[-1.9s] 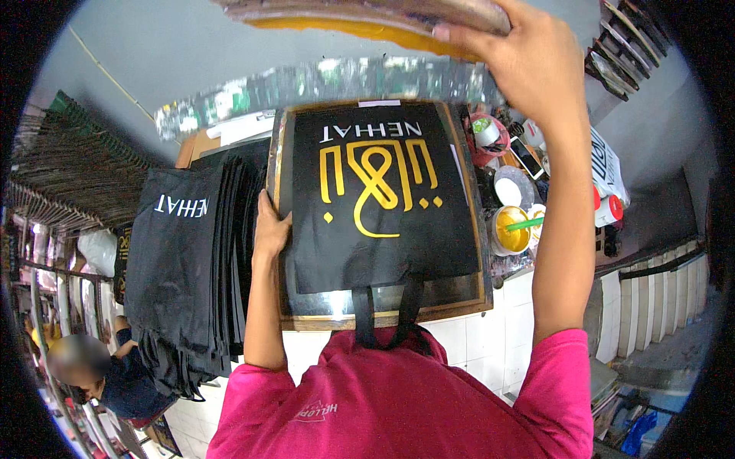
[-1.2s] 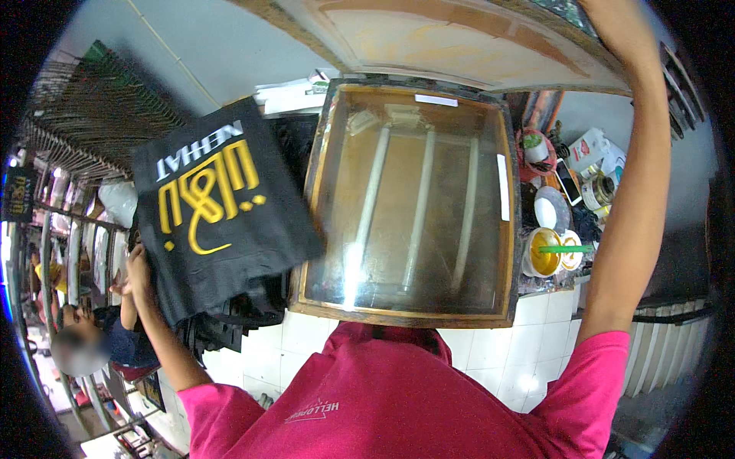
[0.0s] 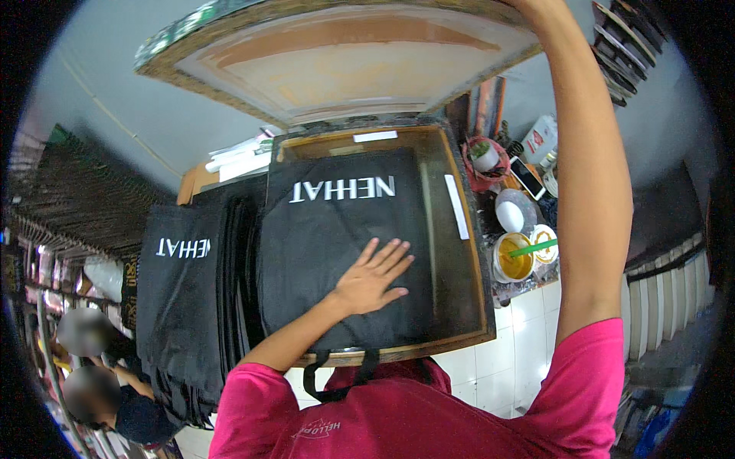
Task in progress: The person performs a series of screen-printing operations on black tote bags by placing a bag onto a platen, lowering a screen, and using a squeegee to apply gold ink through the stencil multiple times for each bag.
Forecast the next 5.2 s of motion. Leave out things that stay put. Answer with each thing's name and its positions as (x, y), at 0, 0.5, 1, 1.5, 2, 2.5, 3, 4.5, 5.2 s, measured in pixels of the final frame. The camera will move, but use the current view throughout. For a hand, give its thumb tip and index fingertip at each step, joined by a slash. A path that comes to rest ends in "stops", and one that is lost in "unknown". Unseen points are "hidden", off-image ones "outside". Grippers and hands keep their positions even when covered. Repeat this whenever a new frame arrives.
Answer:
wooden squeegee: hidden hidden hidden hidden (333, 185) (364, 278) (355, 243) (357, 265) (368, 310)
hinged printing screen frame: (345, 63) (348, 57) (351, 99) (356, 155) (361, 221) (357, 234) stops
black tote bag: (339, 250) (370, 249) (376, 251) (374, 244) (355, 258) stops
left hand: (399, 293)/(401, 258) (433, 197)/(408, 155) (436, 187)/(394, 145) (437, 183)/(394, 141) (300, 310)/(317, 282) (347, 338)/(355, 337) (347, 347)/(356, 340) (317, 279)/(314, 263) (319, 340)/(269, 319)

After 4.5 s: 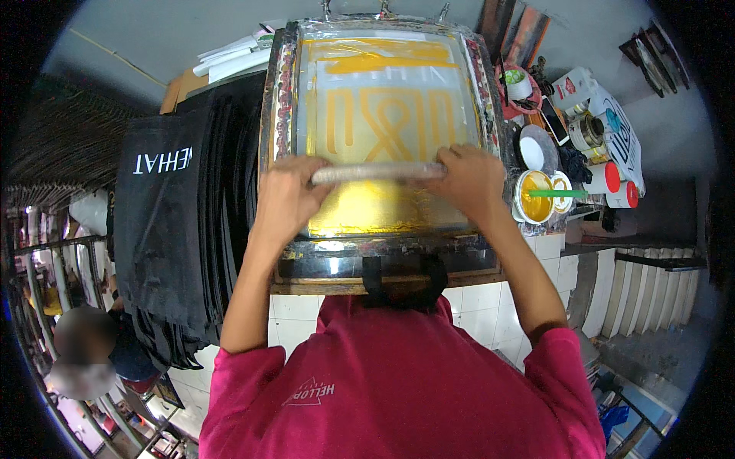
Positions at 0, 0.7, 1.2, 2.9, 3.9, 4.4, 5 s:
wooden squeegee: (377, 173) (385, 229) outside hidden hidden hidden hidden
hinged printing screen frame: (385, 132) (385, 132) (352, 23) outside outside outside outside
black tote bag: (158, 218) (158, 218) (158, 218) (148, 215) (371, 161) (380, 155) (393, 148)
left hand: (327, 185)/(325, 166) (321, 260)/(266, 234) (243, 116)/(204, 103) (180, 221)/(179, 220) (464, 117)/(433, 62) (471, 104)/(431, 52) (482, 63)/(444, 20)
right hand: (420, 183)/(446, 166) (443, 235)/(449, 217) outside unknown

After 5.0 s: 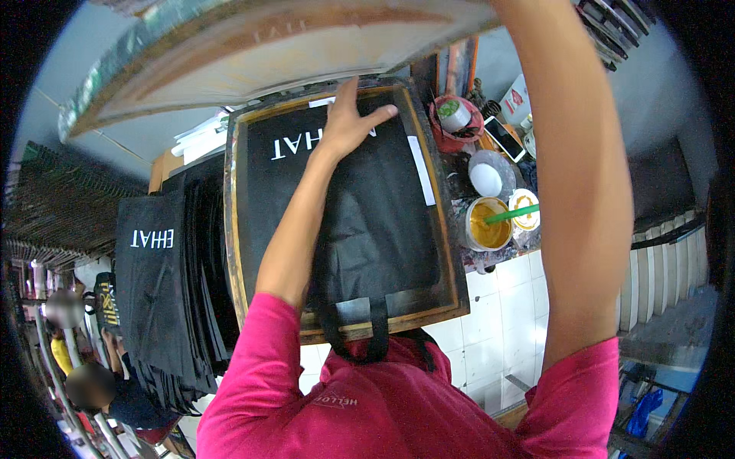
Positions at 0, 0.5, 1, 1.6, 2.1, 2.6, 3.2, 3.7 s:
wooden squeegee: hidden (337, 254) (335, 290) (297, 116) (302, 134) (312, 194) (338, 288) (278, 239)
hinged printing screen frame: (287, 52) (327, 186) (329, 189) (331, 196) (324, 197) (324, 197) (324, 197) (290, 165)
black tote bag: (345, 207) (329, 212) stops
left hand: (393, 110)/(356, 77) (319, 311)/(330, 313) (323, 323)/(331, 311) (310, 322)/(333, 314) (270, 149)/(260, 128) (281, 210)/(270, 194) (300, 315)/(272, 281) (235, 298)/(123, 295)
right hand: outside (366, 254)/(367, 241) (365, 292)/(366, 282) (332, 115)/(329, 95) (329, 142)/(353, 120) (345, 199)/(372, 178) (384, 286)/(389, 273) (402, 211)/(396, 194)

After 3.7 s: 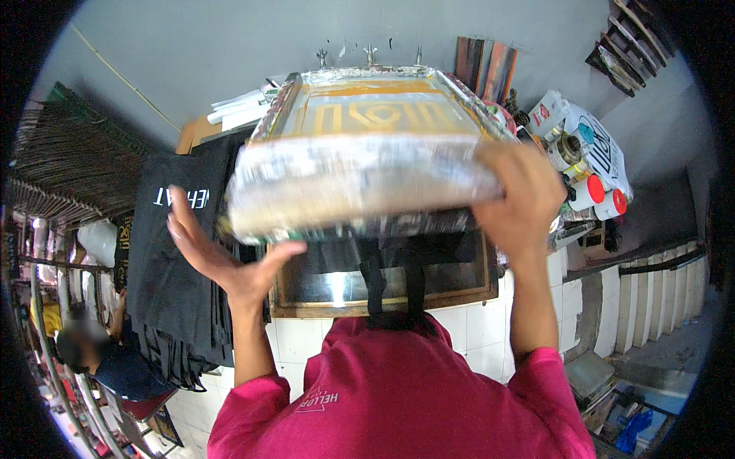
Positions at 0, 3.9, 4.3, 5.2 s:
wooden squeegee: (362, 187) hidden hidden (376, 246)
hinged printing screen frame: (370, 129) hidden (373, 30) (376, 168)
black tote bag: (172, 247) (380, 200) (385, 191) (380, 187)
left hand: (300, 243)/(171, 219) (453, 140)/(415, 97) (443, 95)/(418, 75) (352, 288)/(359, 282)

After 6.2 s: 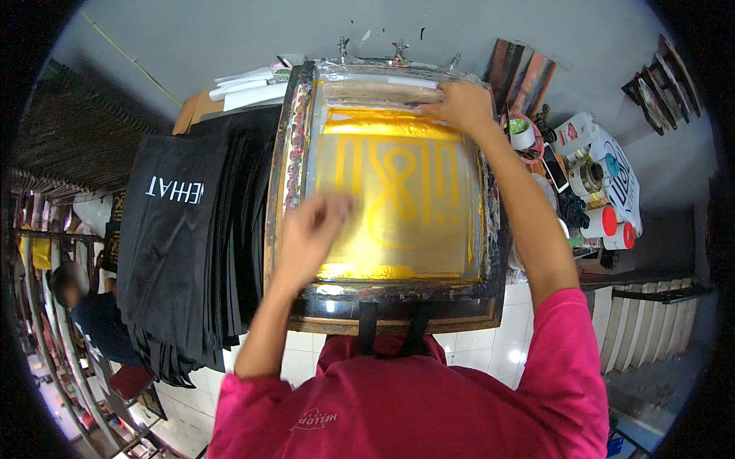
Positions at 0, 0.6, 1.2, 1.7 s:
wooden squeegee: (388, 94) (386, 150) (385, 275) (388, 273)
left hand: (343, 211)/(347, 202) (346, 158)/(339, 139) (334, 294)/(333, 270) (313, 299)/(236, 289)
right hand: (424, 111)/(446, 97) (416, 166)/(445, 150) (432, 284)/(445, 269) (474, 272)/(481, 261)

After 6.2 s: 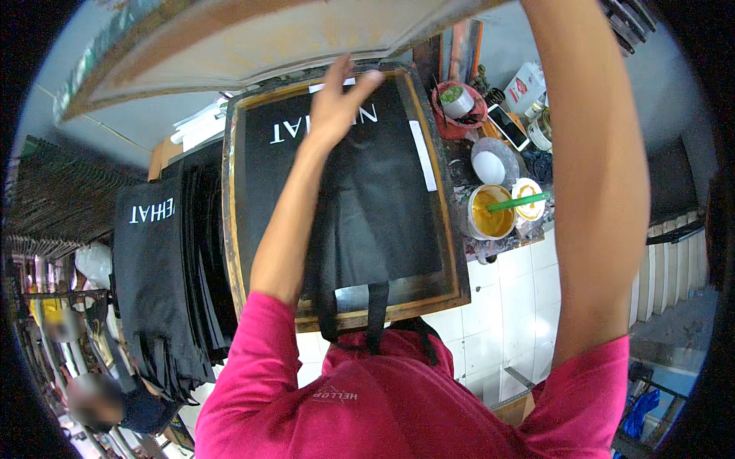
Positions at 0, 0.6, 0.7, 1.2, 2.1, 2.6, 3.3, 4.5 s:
wooden squeegee: hidden (321, 263) (320, 269) (303, 112) (305, 146) (319, 248) (312, 268) hidden
hinged printing screen frame: (276, 34) (325, 180) (324, 177) (329, 182) (319, 186) (319, 186) (305, 170) (297, 16)
black tote bag: (342, 195) (330, 198) (330, 198) (330, 198) (330, 198) (330, 198) (330, 198) (156, 277)
left hand: (378, 76)/(347, 54) (308, 303)/(318, 300) (311, 307)/(319, 299) (305, 307)/(322, 300) (272, 164)/(263, 149) (278, 264)/(271, 249) (262, 302)/(178, 286) (109, 318)/(108, 316)
right hand: outside (370, 267)/(386, 247) (368, 271)/(383, 253) (338, 119)/(349, 89) (336, 152)/(362, 128) (363, 243)/(382, 226) (393, 253)/(385, 239) unknown

